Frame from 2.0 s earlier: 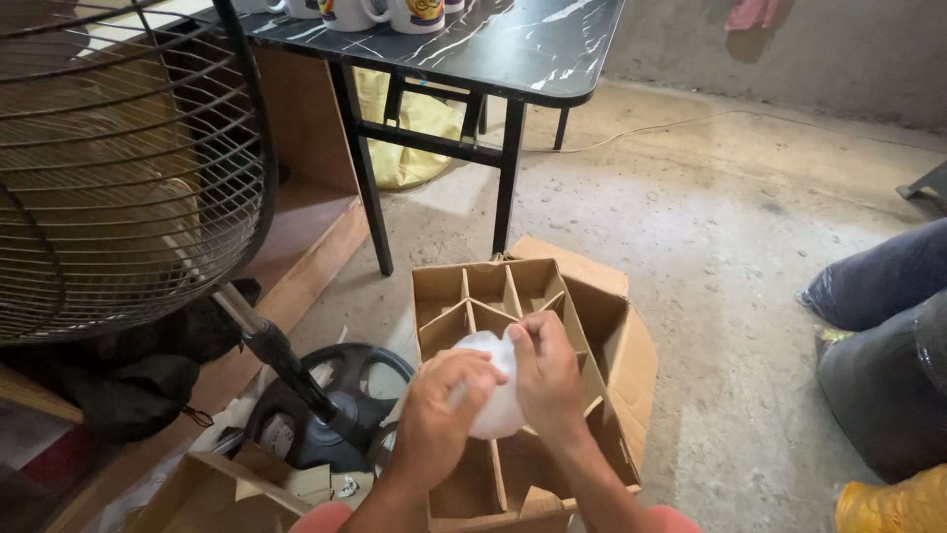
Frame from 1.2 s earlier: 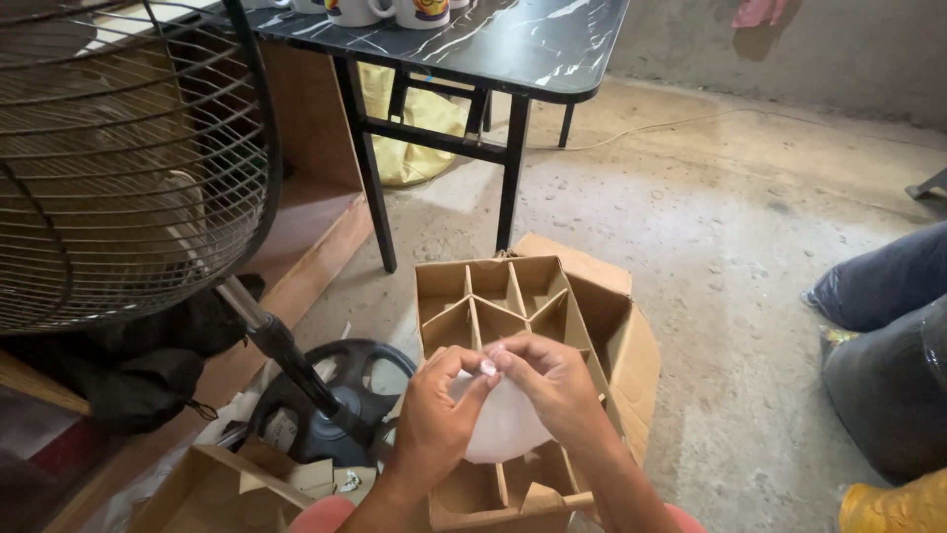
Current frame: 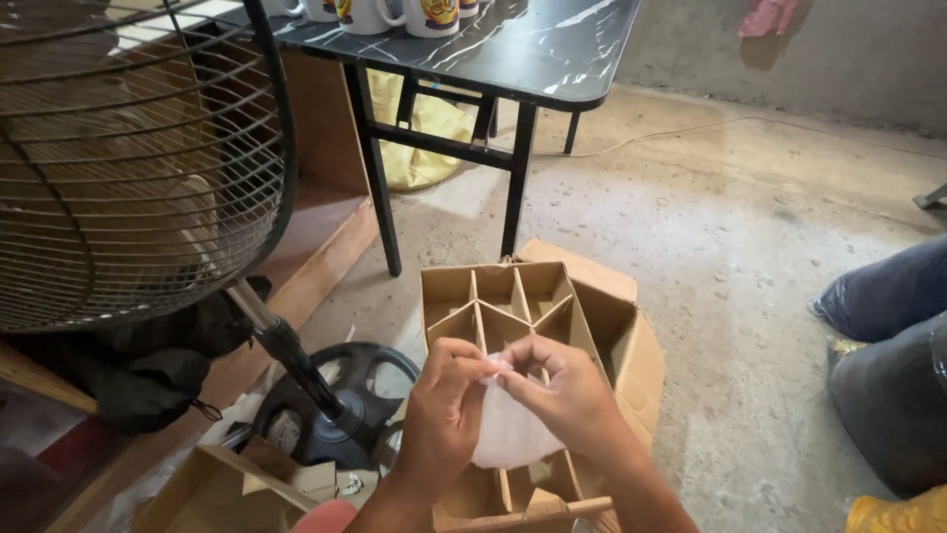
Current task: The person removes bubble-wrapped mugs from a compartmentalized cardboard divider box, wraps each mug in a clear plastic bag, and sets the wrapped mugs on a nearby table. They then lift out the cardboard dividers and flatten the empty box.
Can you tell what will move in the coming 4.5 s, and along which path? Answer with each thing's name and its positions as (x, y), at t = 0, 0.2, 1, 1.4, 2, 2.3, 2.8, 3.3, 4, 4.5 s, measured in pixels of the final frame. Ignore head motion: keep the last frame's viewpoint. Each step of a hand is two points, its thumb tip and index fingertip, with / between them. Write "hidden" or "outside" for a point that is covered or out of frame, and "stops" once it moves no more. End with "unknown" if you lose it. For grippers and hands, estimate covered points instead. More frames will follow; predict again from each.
knotted white stuffed plastic bag: (512, 422) (514, 420) (508, 410) (510, 415) (512, 410) (516, 392) (523, 178) (538, 36) (538, 36) hidden
cardboard divider tray: (524, 388) (524, 388) (524, 388) (524, 388) (524, 388) (524, 388) (524, 388) (524, 388) (505, 391) outside
left hand: (487, 379)/(493, 371) (494, 377)/(487, 373) (495, 401)/(486, 350) (495, 406)/(488, 368) (500, 404)/(489, 367) (504, 389)/(493, 352) (513, 164)/(465, 116) (493, 339)/(482, 313) (437, 479)/(414, 444) outside
right hand: (499, 375)/(501, 369) (511, 359)/(509, 364) (517, 413)/(522, 356) (523, 414)/(522, 370) (527, 410)/(524, 369) (533, 392)/(531, 353) (547, 180)/(571, 152) (573, 57)/(573, 55) (613, 409)/(615, 384) unknown

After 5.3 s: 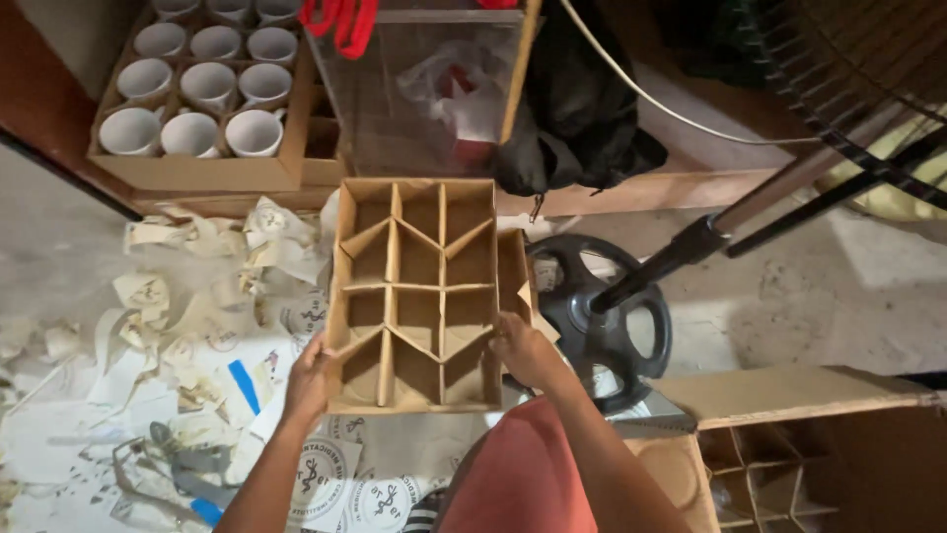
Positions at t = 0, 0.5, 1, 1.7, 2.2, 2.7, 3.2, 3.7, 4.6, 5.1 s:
cardboard divider tray: (417, 292) (608, 264) stops
cardboard divider tray: (755, 481) (755, 481) (755, 481) (678, 472) (673, 472) (682, 469) (671, 474) (684, 482) (771, 530) (765, 505)
large open cardboard box: (814, 459) (814, 459) outside outside outside outside outside outside outside outside
left hand: (332, 349)/(329, 331) (503, 334)/(509, 319) outside outside outside outside outside outside (776, 418)/(775, 435) outside
right hand: (499, 337)/(501, 314) (645, 421)/(639, 407) (688, 523)/(685, 515) (639, 508)/(632, 496) (633, 527)/(635, 525) (647, 532)/(646, 529) (618, 501)/(615, 500) (664, 532)/outside outside unknown

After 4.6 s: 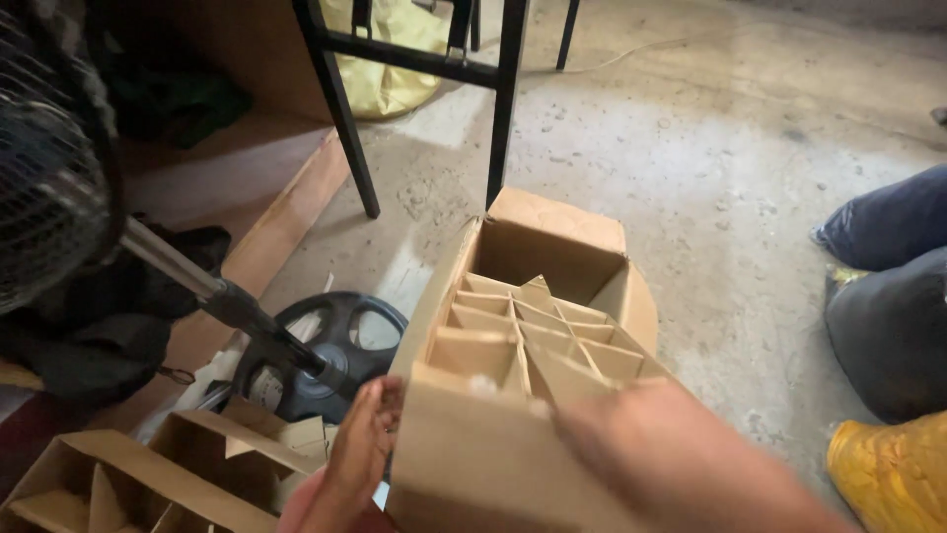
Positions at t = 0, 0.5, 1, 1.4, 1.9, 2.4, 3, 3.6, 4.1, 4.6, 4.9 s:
cardboard divider tray: (525, 370) (511, 365) (502, 362) (487, 353) (520, 355) (552, 343) (526, 330) (513, 331) (523, 337) (518, 336) (529, 331)
large open cardboard box: (540, 289) (607, 313) (607, 313) (607, 313) (607, 313) (432, 367) (412, 404) (614, 265) stops
clear plastic bag: hidden (602, 497) (602, 497) (602, 497) (602, 497) (602, 497) (602, 497) (602, 497) (602, 497) (636, 378) (551, 316)
left hand: (373, 386)/(401, 379) (416, 369)/(409, 327) (388, 352)/(407, 315) (375, 346)/(390, 311) (411, 342)/(408, 315) (403, 374)/(394, 354) (373, 375)/(386, 338) (386, 328)/(370, 301) (476, 367)/(472, 341) (474, 368)/(471, 339) (528, 321)/(512, 287)

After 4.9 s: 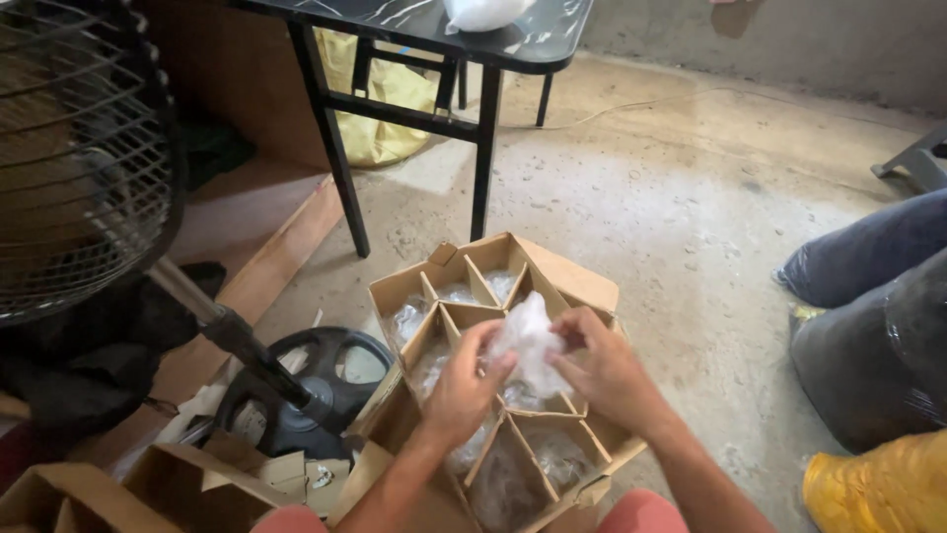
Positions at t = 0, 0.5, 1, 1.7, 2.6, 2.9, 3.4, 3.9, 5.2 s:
clear plastic bag: (528, 348) (491, 329) (510, 360) (540, 374) (552, 369) (570, 357) (539, 375) (523, 367) (499, 352)
crumpled clear plastic wrapper: (562, 459) (562, 459) (562, 459) (562, 459) (577, 440) (526, 396) hidden hidden hidden
left hand: (511, 353)/(498, 323) (431, 305)/(440, 299) (495, 328)/(504, 313) (488, 412)/(477, 397) (493, 420)/(490, 410) (501, 422)/(521, 404) (489, 427)/(485, 420) (469, 421)/(463, 412) (473, 421)/(462, 419)
right hand: (548, 364)/(553, 343) (539, 346)/(536, 339) (504, 342)/(500, 291) (582, 395)/(578, 389) (615, 453)/(608, 439) (552, 411)/(544, 393) (520, 391)/(508, 382) (498, 526)/(496, 518) (490, 369)/(498, 358)

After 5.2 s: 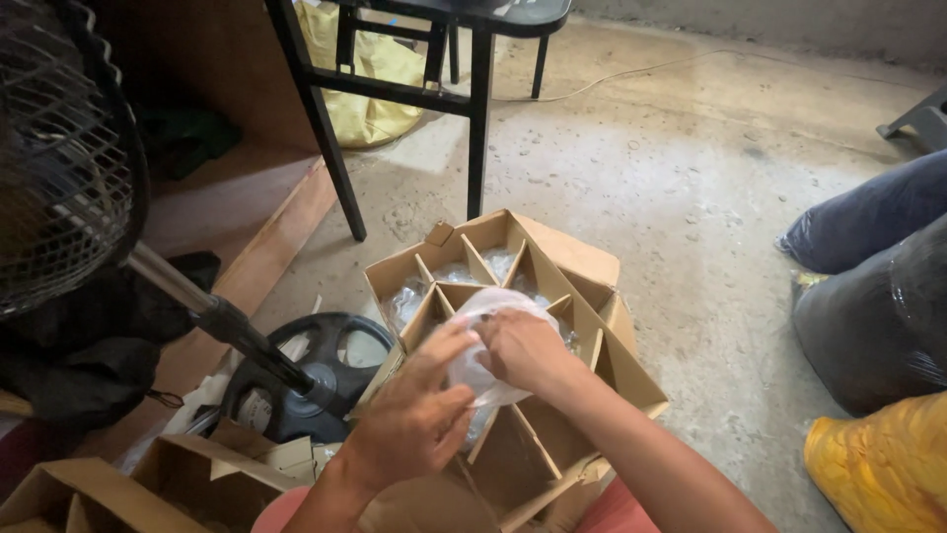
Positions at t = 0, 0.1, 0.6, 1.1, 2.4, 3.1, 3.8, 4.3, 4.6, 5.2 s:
clear plastic bag: (496, 341) (494, 328) (444, 323) (431, 333) (419, 331) (425, 332) (429, 340) (444, 340) (465, 335) (465, 328)
crumpled clear plastic wrapper: (479, 423) (479, 423) (479, 423) (459, 432) hidden hidden hidden hidden hidden hidden
crumpled clear plastic wrapper: hidden hidden hidden (526, 381) (526, 381) (514, 365) hidden hidden hidden hidden
crumpled clear plastic wrapper: hidden hidden (563, 349) (563, 349) (563, 349) (563, 349) (563, 349) (565, 354) (566, 356) (557, 320)
left hand: (472, 409)/(461, 408) (469, 402)/(462, 392) (392, 326)/(397, 294) (394, 328)/(405, 286) (388, 347)/(391, 279) (399, 345)/(405, 281) (439, 365)/(464, 298) (410, 343)/(424, 278) (422, 341)/(439, 280) (433, 326)/(445, 270)
right hand: (487, 353)/(495, 341) (474, 356)/(475, 324) (468, 359)/(477, 357) (454, 421)/(450, 413) (493, 324)/(491, 333) (522, 369)/(516, 360) (455, 350)/(446, 337) (474, 349)/(453, 339) (576, 345)/(551, 335) (581, 315)/(571, 308)

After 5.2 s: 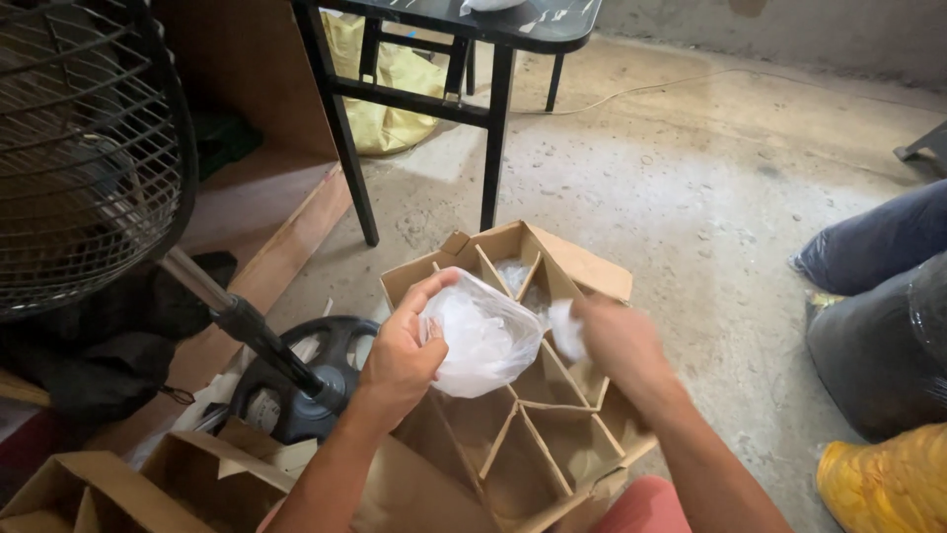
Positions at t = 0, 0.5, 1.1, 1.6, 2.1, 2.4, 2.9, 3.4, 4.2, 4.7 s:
clear plastic bag: (476, 335) (478, 328) (447, 332) (453, 342) (450, 339) (458, 345) (425, 343) (416, 339) (428, 338) (445, 357)
crumpled clear plastic wrapper: (539, 312) (539, 312) hidden hidden (545, 282) (493, 291) hidden hidden hidden hidden
left hand: (445, 332)/(458, 276) (463, 351)/(481, 283) (409, 326)/(412, 261) (410, 341)/(417, 275) (413, 338)/(421, 271) (433, 339)/(446, 270) (385, 322)/(383, 256) (372, 337)/(371, 265) (386, 333)/(390, 264) (434, 350)/(458, 282)
right hand: (590, 325)/(581, 317) (480, 381)/(471, 359) (476, 316)/(454, 309) (529, 314)/(523, 311) (550, 284)/(552, 247) (487, 355)/(480, 331) (406, 346)/(411, 348) (469, 328)/(483, 327) (542, 253)/(558, 232) (420, 350)/(411, 341)

